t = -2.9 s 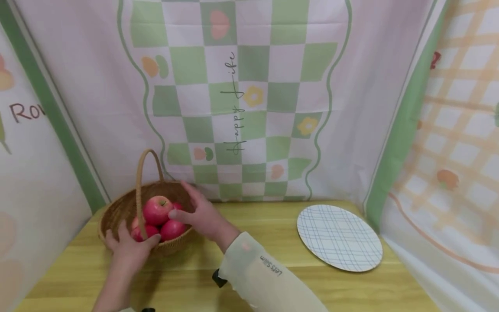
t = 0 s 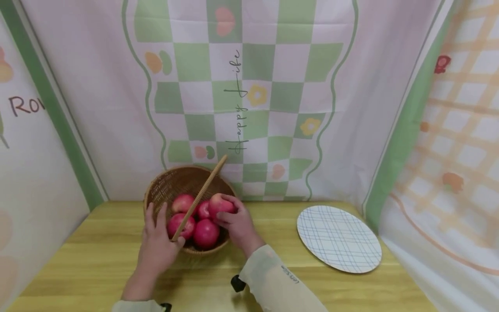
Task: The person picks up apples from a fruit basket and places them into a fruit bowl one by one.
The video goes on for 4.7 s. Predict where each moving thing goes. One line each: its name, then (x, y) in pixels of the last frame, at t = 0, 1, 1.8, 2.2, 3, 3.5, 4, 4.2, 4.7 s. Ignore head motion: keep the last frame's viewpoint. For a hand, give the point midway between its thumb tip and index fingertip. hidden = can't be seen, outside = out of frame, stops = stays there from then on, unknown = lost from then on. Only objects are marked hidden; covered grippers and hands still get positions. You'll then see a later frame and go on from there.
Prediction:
red apple: (221, 207) (221, 211) (241, 220) (276, 225) (337, 220) (331, 212) stops
right hand: (229, 204) (234, 202) (253, 212) (286, 217) (348, 211) (348, 205) (347, 188) (324, 177) (264, 178)

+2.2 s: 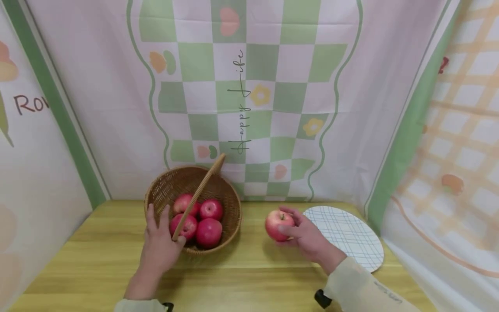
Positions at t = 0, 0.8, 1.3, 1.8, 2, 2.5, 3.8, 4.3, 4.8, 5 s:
wicker basket with handle: (193, 209) (191, 209) (191, 209) (192, 209) (193, 209) (195, 209) (204, 209) (207, 209) stops
red apple: (279, 225) (339, 221) (334, 213) stops
red apple: (209, 232) (209, 232) (209, 232) (209, 232) (209, 232) (209, 232) (210, 237) (212, 238) (219, 228) (222, 228)
left hand: (184, 221) (183, 221) (182, 220) (184, 220) (184, 220) (187, 220) (196, 223) stops
right hand: (288, 217) (350, 212) (350, 206) (350, 189) (326, 177) (267, 178) (214, 235) (217, 235) (229, 211) (232, 210)

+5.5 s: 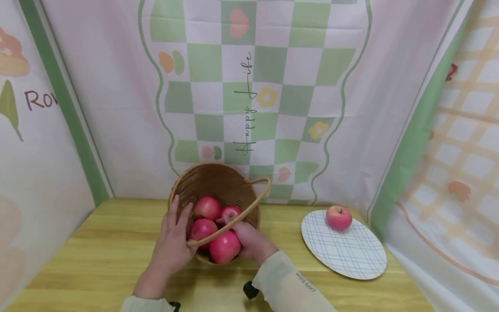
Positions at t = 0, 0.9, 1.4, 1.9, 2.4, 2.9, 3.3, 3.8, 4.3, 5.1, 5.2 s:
wicker basket with handle: (214, 211) (209, 211) (208, 211) (207, 212) (208, 212) (207, 211) (207, 210) (206, 209) (205, 206) stops
red apple: (225, 246) (227, 241) (231, 231) (236, 222) (240, 220) (282, 224) (342, 241) (362, 241) (365, 235) (364, 230) (363, 229)
left hand: (202, 224) (199, 222) (199, 221) (197, 222) (196, 222) (196, 221) (196, 221) (194, 222) (195, 218) stops
right hand: (231, 218) (227, 225) (237, 215) (249, 208) (251, 214) (292, 222) (347, 239) (371, 237) (377, 230) (377, 223) (375, 218)

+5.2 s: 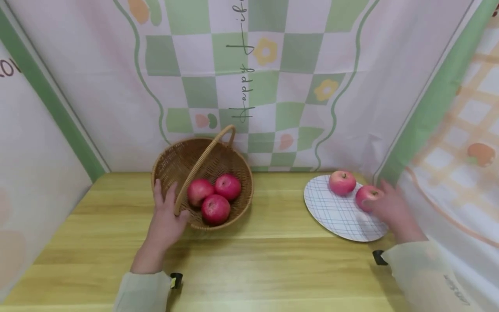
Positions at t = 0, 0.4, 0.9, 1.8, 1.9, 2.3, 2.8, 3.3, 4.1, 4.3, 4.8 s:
red apple: (215, 209) (215, 209) (215, 209) (215, 209) (215, 209) (217, 209) (217, 212) (217, 212) (232, 202) (232, 199) (234, 198)
left hand: (191, 196) (191, 196) (191, 195) (195, 196) (196, 196) (199, 197) (200, 197) (201, 197) stops
right hand: (381, 186) (358, 155) (279, 161) (227, 192) (226, 195) (220, 206) (221, 211) (223, 211) (242, 190) (248, 188) (250, 190)

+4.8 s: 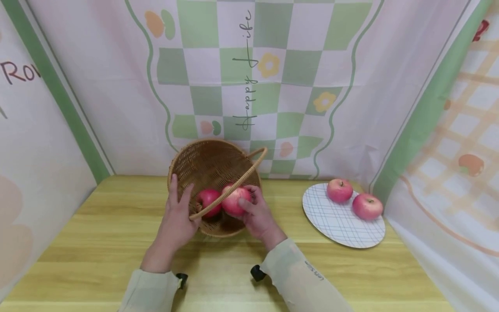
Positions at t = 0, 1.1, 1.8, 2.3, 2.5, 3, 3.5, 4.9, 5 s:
red apple: (235, 201) (236, 202) (269, 206) (312, 205) (321, 207) (326, 207) (319, 205) stops
right hand: (252, 193) (252, 201) (283, 210) (323, 203) (332, 203) (335, 205) (331, 201) (299, 179) (286, 182)

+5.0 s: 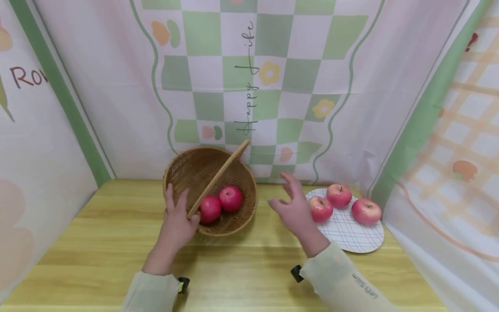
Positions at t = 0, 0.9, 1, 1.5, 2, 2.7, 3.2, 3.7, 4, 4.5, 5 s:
red apple: (209, 209) (212, 209) (213, 209) (213, 211) (211, 215) (212, 221) (215, 216) (222, 208) (228, 204) (258, 203) (342, 214)
left hand: (202, 202) (207, 202) (208, 204) (211, 206) (210, 205) (211, 205) (209, 204) (207, 204) stops
right hand: (286, 185) (224, 202) (221, 204) (219, 212) (219, 215) (217, 219) (217, 218) (224, 204) (235, 195) (269, 195) (352, 207)

